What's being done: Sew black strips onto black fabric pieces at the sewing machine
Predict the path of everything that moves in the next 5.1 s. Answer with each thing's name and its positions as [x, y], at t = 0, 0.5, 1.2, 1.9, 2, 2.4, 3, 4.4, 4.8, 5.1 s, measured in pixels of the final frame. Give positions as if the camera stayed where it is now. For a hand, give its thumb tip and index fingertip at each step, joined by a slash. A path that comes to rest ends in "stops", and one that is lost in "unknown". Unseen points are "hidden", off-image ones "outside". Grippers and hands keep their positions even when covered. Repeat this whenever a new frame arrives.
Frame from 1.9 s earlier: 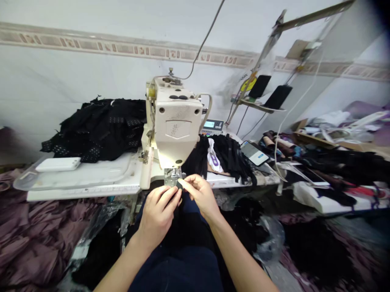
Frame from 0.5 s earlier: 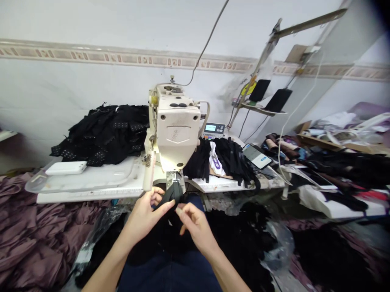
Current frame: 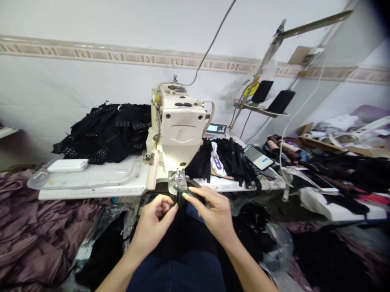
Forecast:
black fabric garment piece: [182, 229] [179, 230] [188, 230] [179, 223] [180, 223] [179, 235] [182, 255] [187, 228] stops
black strip: [182, 197] [183, 190] [186, 175] [200, 187] [201, 188] [224, 216] hidden hidden hidden hidden
left hand: [176, 207]/[175, 207] [176, 200]/[179, 195] [185, 199]/[185, 183] [151, 231]/[146, 234] [152, 233]/[148, 232] [147, 224]/[139, 223] [175, 237]/[173, 217] [164, 220]/[174, 208] [172, 245]/[184, 238] unknown
right hand: [187, 196]/[187, 191] [184, 178]/[185, 180] [182, 168]/[180, 167] [199, 205]/[202, 202] [201, 204]/[202, 202] [215, 231]/[219, 230] [174, 235]/[179, 236] [198, 172]/[198, 173] [197, 149]/[199, 153] [198, 142]/[200, 144]

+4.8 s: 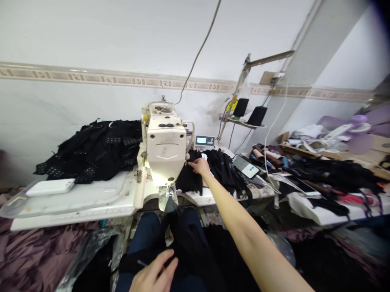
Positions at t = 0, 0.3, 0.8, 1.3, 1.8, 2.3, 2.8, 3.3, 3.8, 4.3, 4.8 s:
black fabric garment piece: [180, 247] [180, 247] [180, 247] [180, 247] [178, 250] [180, 254] [175, 251] [175, 251] [175, 252] [165, 254] [178, 268]
black strip: [191, 169] [191, 165] [200, 236] [199, 254] [177, 236] [177, 224] [179, 217] [178, 213] [180, 207] [171, 209] [175, 222]
right hand: [188, 162]/[191, 165] [189, 155]/[191, 157] [201, 224]/[204, 226] [198, 237]/[202, 231] [176, 264]/[181, 271] [174, 206]/[176, 210] [179, 207]/[179, 219] [179, 206]/[177, 218] [183, 208]/[183, 215] [167, 221]/[176, 230] [177, 230]/[180, 218]

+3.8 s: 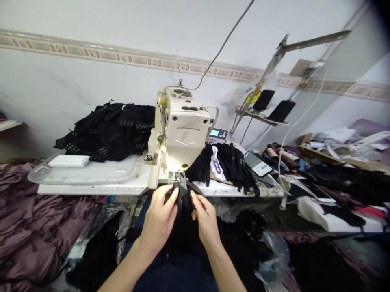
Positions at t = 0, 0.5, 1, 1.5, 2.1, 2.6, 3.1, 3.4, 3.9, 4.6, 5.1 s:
black fabric garment piece: [182, 232] [171, 232] [183, 245] [184, 235] [190, 238] [189, 237] [180, 229] [177, 230] [183, 238] [182, 235] [186, 234]
black strip: [189, 193] [180, 194] [183, 206] [185, 192] [187, 175] [187, 174] [195, 187] [193, 191] [197, 215] hidden hidden
left hand: [172, 202]/[180, 188] [175, 194]/[172, 202] [177, 225]/[181, 207] [179, 201]/[180, 205] [187, 212]/[184, 192] [185, 205]/[184, 188] [145, 215]/[145, 217] [141, 205]/[143, 203] [175, 229]/[174, 230] [176, 210]/[178, 207] [179, 207]/[185, 201]
right hand: [192, 195]/[190, 201] [176, 204]/[183, 213] [186, 213]/[189, 203] [185, 180]/[188, 183] [184, 170]/[181, 169] [181, 167]/[180, 167] [203, 190]/[203, 199] [200, 203]/[207, 212] [196, 214]/[195, 222] [181, 197]/[188, 209] [181, 189]/[181, 192]

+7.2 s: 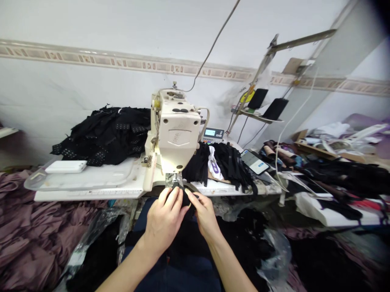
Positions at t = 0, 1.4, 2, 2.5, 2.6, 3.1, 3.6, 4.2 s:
black fabric garment piece: [186, 234] [196, 233] [192, 244] [236, 248] [215, 255] [174, 243] [187, 239] [184, 239]
left hand: [185, 205]/[185, 191] [185, 231]/[190, 221] [202, 228]/[200, 232] [222, 228]/[220, 217] [208, 233]/[207, 223] [170, 240]/[175, 228] [185, 237]/[184, 229] [179, 232]/[179, 244]
right hand: [187, 192]/[184, 197] [235, 220]/[235, 225] [203, 238]/[207, 243] [234, 229]/[230, 224] [215, 234]/[210, 233] [176, 232]/[182, 232] [183, 221]/[188, 218] [175, 225]/[179, 224]

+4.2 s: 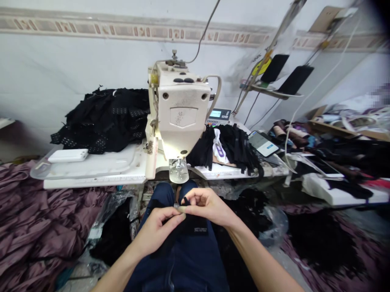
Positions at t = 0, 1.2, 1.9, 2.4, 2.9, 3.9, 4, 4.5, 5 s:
black fabric garment piece: [190, 222] [180, 192] [184, 200] [177, 196] [192, 201] [204, 238] [207, 240] [199, 241] [189, 226]
left hand: [185, 216]/[185, 226] [183, 196]/[191, 180] [187, 186]/[187, 172] [170, 186]/[172, 185] [191, 216]/[193, 221] [197, 223]/[196, 222] [194, 225]/[190, 224] [194, 220]/[190, 228] [177, 194]/[181, 190]
right hand: [180, 210]/[184, 208] [192, 180]/[185, 171] [190, 180]/[187, 186] [187, 207]/[186, 200] [191, 195]/[190, 197] [203, 212]/[204, 209] [200, 211]/[199, 205] [193, 220]/[185, 203] [182, 180]/[183, 183]

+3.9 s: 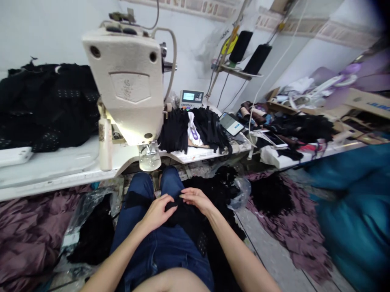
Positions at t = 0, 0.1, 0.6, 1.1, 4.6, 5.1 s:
black fabric garment piece: [184, 217] [186, 219] [175, 224] [163, 215] [152, 179] [152, 179]
black strip: hidden hidden hidden hidden [214, 121] [221, 104]
left hand: [175, 206]/[175, 205] [171, 209]/[168, 209] [168, 205]/[166, 213] [146, 184]/[151, 179] unknown
right hand: [180, 196]/[182, 192] [176, 196]/[176, 189] [166, 206]/[158, 191] [150, 168]/[153, 171] [207, 114]/[209, 114] [210, 102]/[215, 109]

